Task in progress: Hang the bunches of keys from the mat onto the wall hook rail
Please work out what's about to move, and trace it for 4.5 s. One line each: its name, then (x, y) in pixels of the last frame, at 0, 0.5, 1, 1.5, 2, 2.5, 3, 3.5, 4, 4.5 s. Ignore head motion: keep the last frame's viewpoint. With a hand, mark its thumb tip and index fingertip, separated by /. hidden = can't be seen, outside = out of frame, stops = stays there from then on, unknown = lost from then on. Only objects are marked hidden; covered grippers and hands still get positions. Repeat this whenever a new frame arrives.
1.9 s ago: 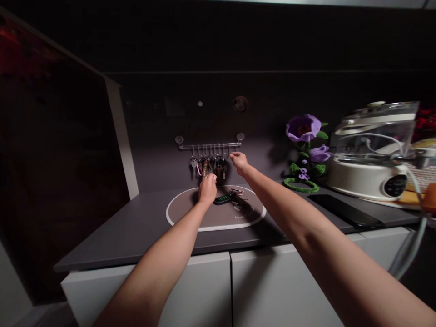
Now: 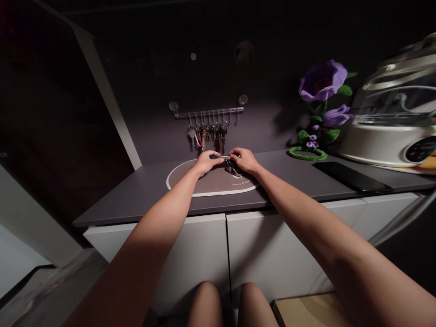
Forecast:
key bunch with green-black fob: (225, 162) (218, 155) (217, 150) (216, 147) (217, 146) (224, 151) (230, 152) (233, 146) (231, 131) (230, 132)
left hand: (224, 161)/(221, 156) (216, 156)/(216, 145) (215, 151)/(216, 136) (216, 148)/(213, 132) (216, 147)/(212, 133) (224, 154)/(219, 147) (222, 147)/(221, 152) (215, 148)/(216, 156) stops
right hand: (232, 156)/(228, 156) (231, 155)/(227, 154) (229, 154)/(226, 151) (227, 151)/(226, 153) (230, 146)/(233, 148) (236, 141)/(237, 143) (238, 137)/(239, 141) (240, 129)/(240, 135) (235, 116)/(238, 123) (234, 119)/(237, 123)

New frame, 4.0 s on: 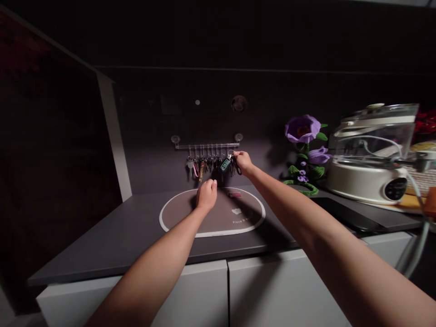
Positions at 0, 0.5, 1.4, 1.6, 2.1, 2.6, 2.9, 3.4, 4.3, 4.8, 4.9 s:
keys with red tag: (235, 194) (235, 194) (235, 194) (235, 194) (231, 193) (229, 193) (228, 192) (227, 188) (240, 173) (242, 157) (241, 157)
left hand: (214, 181)/(214, 190) (216, 181)/(214, 190) (216, 182)/(215, 191) (217, 183)/(217, 192) (218, 190)/(220, 192) (218, 194)/(221, 195) (218, 194)/(221, 195) (217, 190)/(220, 190) (219, 188)/(222, 191) stops
right hand: (231, 151)/(234, 157) (230, 153)/(232, 157) (233, 159)/(232, 159) (234, 166)/(232, 165) (234, 189)/(232, 190) (228, 192)/(228, 192) (228, 191)/(227, 192) (226, 184)/(226, 188) (238, 166)/(237, 169) (241, 151)/(239, 152) (239, 151)/(238, 152)

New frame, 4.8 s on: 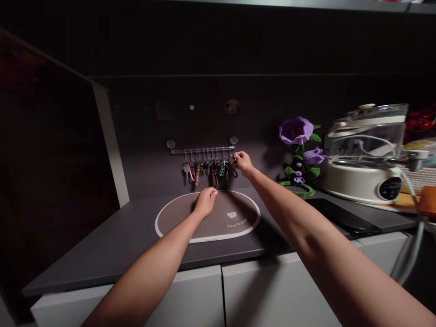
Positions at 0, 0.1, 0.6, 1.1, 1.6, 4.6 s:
silver key bunch: (186, 170) (186, 170) (186, 170) (186, 170) (186, 170) (180, 186)
keys with pink loop: (191, 174) (191, 174) (191, 174) (191, 174) (191, 174) (191, 194)
keys with tan braided strap: (198, 174) (198, 174) (198, 174) (198, 174) (198, 174) (190, 206)
left hand: (216, 192)/(218, 197) (216, 192)/(218, 197) (216, 192)/(218, 197) (218, 196)/(218, 188) (207, 209)/(184, 172) (186, 184)/(186, 184)
right hand: (235, 154)/(234, 155) (234, 154)/(233, 155) (231, 159)/(232, 162) (235, 177)/(236, 176) (226, 204)/(238, 169) unknown

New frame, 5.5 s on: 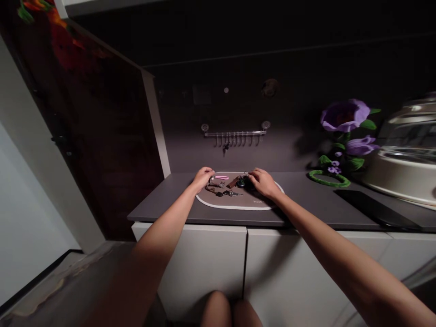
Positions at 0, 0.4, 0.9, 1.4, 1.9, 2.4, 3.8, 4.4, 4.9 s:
left hand: (215, 171)/(213, 171) (211, 165)/(207, 185) (206, 169)/(204, 188) (209, 150)/(205, 162) (211, 156)/(209, 165) (213, 168)/(213, 171) (203, 158)/(199, 175) (209, 172)/(208, 173) (210, 175)/(213, 176)
right hand: (249, 175)/(247, 177) (247, 165)/(248, 188) (251, 168)/(249, 190) unknown

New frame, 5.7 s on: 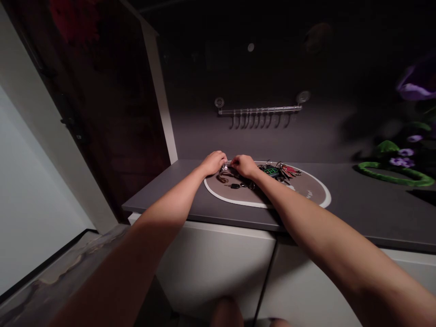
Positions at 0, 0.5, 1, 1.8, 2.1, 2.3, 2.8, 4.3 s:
silver key bunch: (225, 168) (225, 161) (225, 158) (231, 136) (233, 126) (232, 127) (232, 135) (233, 133)
keys with pink loop: (236, 166) (236, 166) (236, 166) (236, 166) (236, 166) (236, 166) (236, 166) (226, 168)
left hand: (225, 160)/(226, 164) (223, 151)/(225, 154) (226, 147)/(224, 152) (216, 145)/(220, 148) (215, 145)/(220, 147) (215, 145)/(220, 148) (214, 147)/(219, 148) (222, 166)/(221, 167)
right hand: (232, 165)/(231, 165) (230, 160)/(228, 159) (229, 154)/(228, 154) (234, 130)/(236, 133) (236, 119)/(236, 121) (236, 121)/(236, 122) (235, 129)/(238, 130) (231, 167)/(228, 167)

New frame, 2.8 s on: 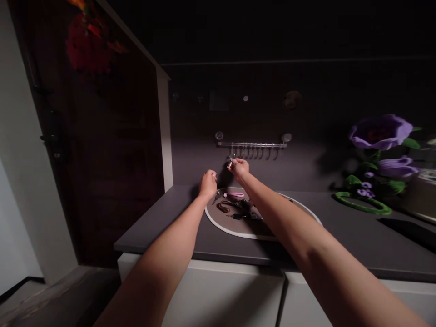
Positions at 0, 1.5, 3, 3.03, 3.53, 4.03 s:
keys with pink loop: (234, 194) (223, 196) (222, 188) (222, 187) (226, 186) (231, 185)
left hand: (213, 175)/(217, 176) (219, 193)/(218, 195) (218, 178)/(221, 180) (219, 178)/(222, 179) (222, 174)/(224, 175) (226, 174)/(226, 174)
right hand: (232, 159)/(234, 160) (229, 195)/(226, 195) (228, 184)/(225, 180) (228, 184)/(225, 180) (228, 179)/(226, 179) (231, 176)/(230, 178)

